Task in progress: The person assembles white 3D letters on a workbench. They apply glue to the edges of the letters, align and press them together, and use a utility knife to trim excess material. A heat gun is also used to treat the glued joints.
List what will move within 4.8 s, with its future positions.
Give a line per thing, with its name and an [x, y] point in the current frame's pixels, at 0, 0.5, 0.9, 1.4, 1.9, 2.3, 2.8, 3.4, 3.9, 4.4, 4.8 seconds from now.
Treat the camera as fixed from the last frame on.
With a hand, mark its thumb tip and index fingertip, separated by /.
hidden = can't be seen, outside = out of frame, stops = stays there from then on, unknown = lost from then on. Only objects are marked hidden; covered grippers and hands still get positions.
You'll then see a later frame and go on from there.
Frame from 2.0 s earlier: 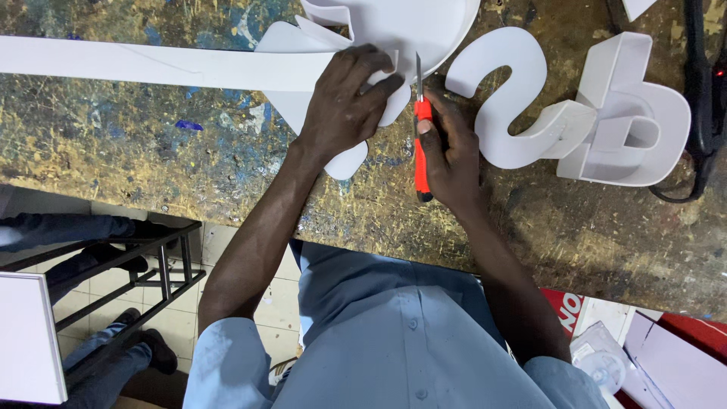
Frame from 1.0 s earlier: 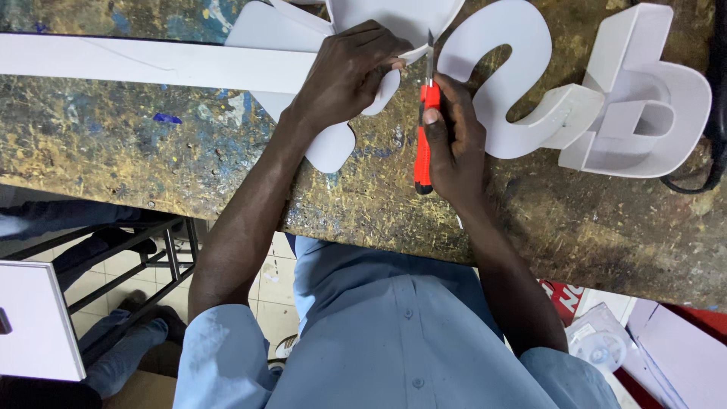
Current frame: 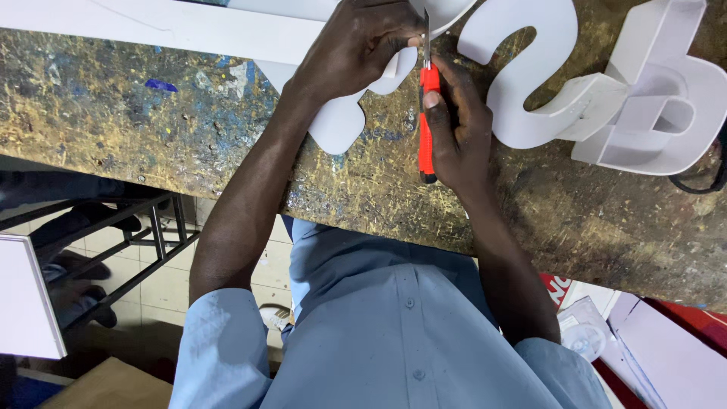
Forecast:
left hand: [404, 28]/[419, 41] [418, 33]/[421, 38] [414, 32]/[412, 27] [412, 32]/[403, 31] [410, 33]/[378, 42] [413, 34]/[413, 27] [412, 32]/[413, 28] [414, 31]/[408, 35] [413, 36]/[422, 34] [412, 31]/[415, 24] [419, 21]/[405, 33]
right hand: [433, 96]/[433, 58] [433, 89]/[436, 53] [433, 86]/[436, 53] [428, 88]/[430, 60] [426, 87]/[425, 62] [425, 86]/[426, 61] [425, 84]/[426, 60] [423, 82]/[421, 61] [422, 84]/[421, 62] stops

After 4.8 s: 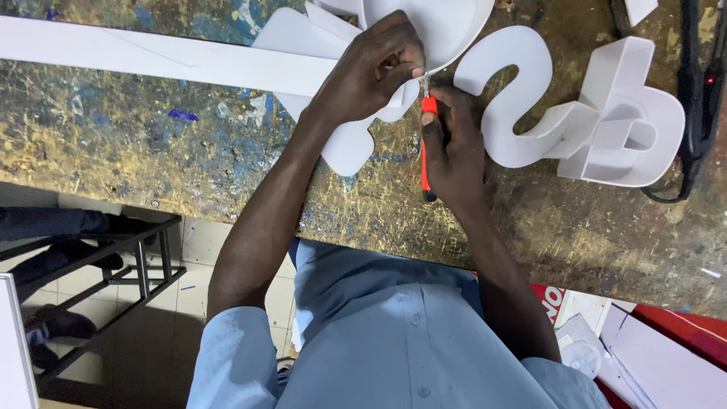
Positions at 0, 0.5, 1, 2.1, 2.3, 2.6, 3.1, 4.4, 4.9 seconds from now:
red utility knife: [427, 136] [427, 138] [427, 140] [432, 151] stops
left hand: [428, 59]/[416, 68] [428, 66]/[417, 72] [420, 72]/[424, 69] [421, 72]/[420, 73] [419, 71]/[418, 74] [422, 61]/[417, 74] [415, 56]/[410, 64] stops
right hand: [432, 115]/[433, 95] [431, 116]/[431, 96] [430, 115]/[428, 98] [431, 128]/[430, 113] [430, 126]/[428, 113] [424, 128]/[428, 117] [432, 129]/[432, 113] [432, 125]/[433, 111] [428, 122]/[430, 112]

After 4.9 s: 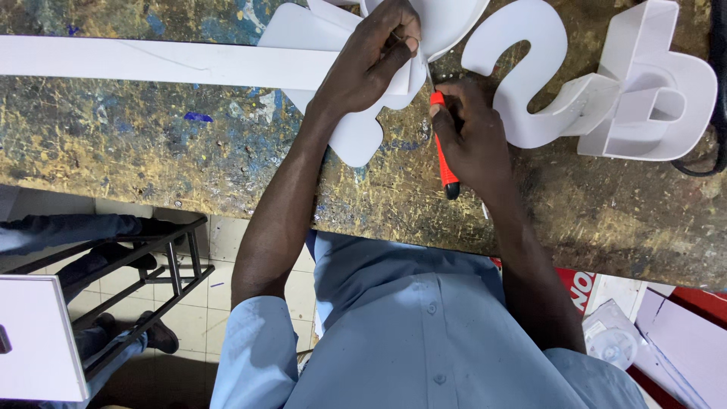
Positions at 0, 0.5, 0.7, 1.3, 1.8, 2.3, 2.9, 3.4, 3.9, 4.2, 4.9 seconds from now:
red utility knife: [440, 132] [441, 136] [434, 135] [476, 148] [507, 150] [640, 87] outside outside stops
long white plastic strip: [191, 62] [191, 62] [191, 62] [191, 62] [191, 62] [191, 62] [114, 101] [81, 128] [14, 178] outside [7, 76]
large white 3D joined-letter sign: [432, 16] [432, 16] [432, 16] [432, 16] [432, 16] [432, 16] [432, 16] outside [358, 5] outside outside
thin white plastic sliver: [420, 50] [418, 49] [417, 46] [406, 25] [465, 61] [491, 32] outside hidden hidden hidden hidden
left hand: [416, 39]/[409, 47] [415, 36]/[413, 44] [414, 35]/[411, 44] [404, 24]/[412, 23] [527, 75]/[522, 44] outside [400, 92]/[401, 51] [367, 89]/[372, 69] [323, 70]/[325, 64] [313, 47]/[312, 31] [292, 33]/[289, 1]
right hand: [435, 107]/[436, 97] [437, 112]/[437, 100] [434, 114]/[427, 99] [475, 130]/[466, 101] [535, 132]/[509, 102] [712, 56]/[664, 38] outside [429, 58]/[431, 40] [365, 66]/[384, 60] [343, 42]/[366, 40] [337, 22]/outside

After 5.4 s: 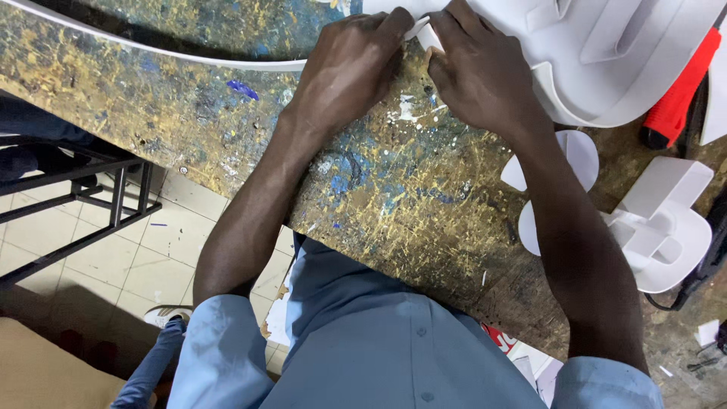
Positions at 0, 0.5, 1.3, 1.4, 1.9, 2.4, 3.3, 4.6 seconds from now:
long white plastic strip: [142, 47] [132, 52] [98, 56] [96, 61] [93, 59] [92, 57] [93, 55] [83, 58]
large white 3D joined-letter sign: [528, 17] outside stops
left hand: [382, 55]/[397, 36] [394, 33]/[394, 51] [391, 30]/[398, 50] [392, 29]/[396, 52] [392, 29]/[398, 50] [399, 35]/[409, 49] [406, 34]/[414, 45] [408, 32]/[417, 44]
right hand: [435, 60]/[434, 28] [433, 55]/[440, 46] [429, 53]/[446, 51] [421, 40]/[442, 50] [420, 19]/[453, 47] [420, 24]/[461, 47] [426, 27]/[462, 43] [425, 24]/[433, 43]

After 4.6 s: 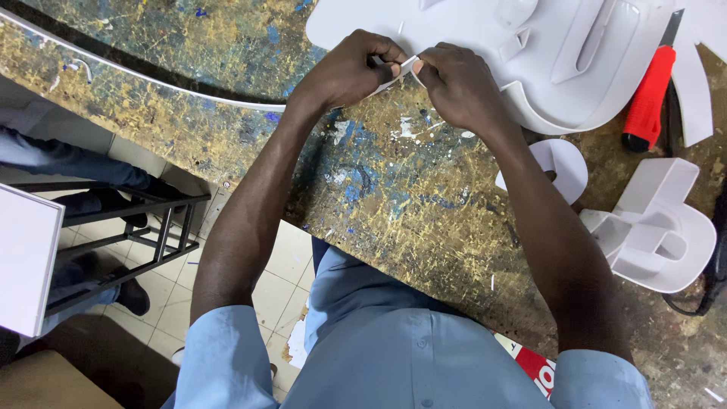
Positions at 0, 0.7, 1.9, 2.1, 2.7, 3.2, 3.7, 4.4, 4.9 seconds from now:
long white plastic strip: [176, 90] [174, 91] [238, 8] outside [252, 9] [246, 9] [244, 16] [238, 18] [213, 46]
small translucent glue bottle: [516, 11] [516, 11] [480, 36] [483, 36] [472, 32] [471, 39] [460, 40] [499, 22] [478, 20]
left hand: [402, 67]/[410, 75] [402, 68]/[407, 75] [397, 70]/[411, 58] [399, 64]/[412, 54] [381, 85]/[405, 66] [374, 76]/[400, 60] [373, 79]/[401, 60] [378, 81]/[404, 63] [372, 94]/[399, 69]
right hand: [415, 61]/[425, 76] outside [474, 53]/[475, 22] [471, 53]/[477, 28] [463, 42]/[465, 25] [462, 51]/[464, 32] [466, 43]/[456, 37] [482, 42]/[485, 15] [460, 39]/[465, 14]

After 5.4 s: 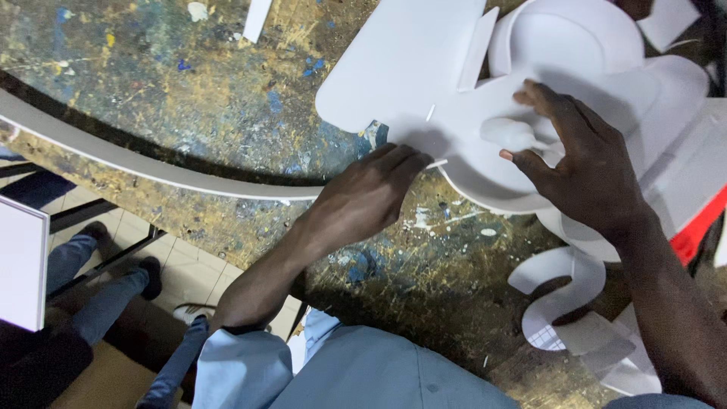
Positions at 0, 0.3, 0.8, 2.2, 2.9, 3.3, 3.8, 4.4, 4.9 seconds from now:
long white plastic strip: [170, 174] [135, 180] [111, 189] [124, 198] [121, 207] [119, 206] [108, 193] [92, 219] [136, 225]
left hand: [394, 186]/[429, 160] [389, 187]/[426, 158] [402, 185]/[422, 172] [410, 166]/[428, 162] [414, 176]/[430, 171] [418, 179]/[428, 169] [421, 170]/[425, 160] [423, 187]/[426, 177] [423, 182]/[433, 182]
right hand: [506, 154]/[528, 89] [541, 185]/[562, 162] [460, 197]/[445, 183] [455, 203]/[444, 190] [458, 196]/[443, 185] [457, 197]/[443, 179] [455, 189]/[445, 167] [455, 191]/[442, 164] [457, 192]/[449, 158]

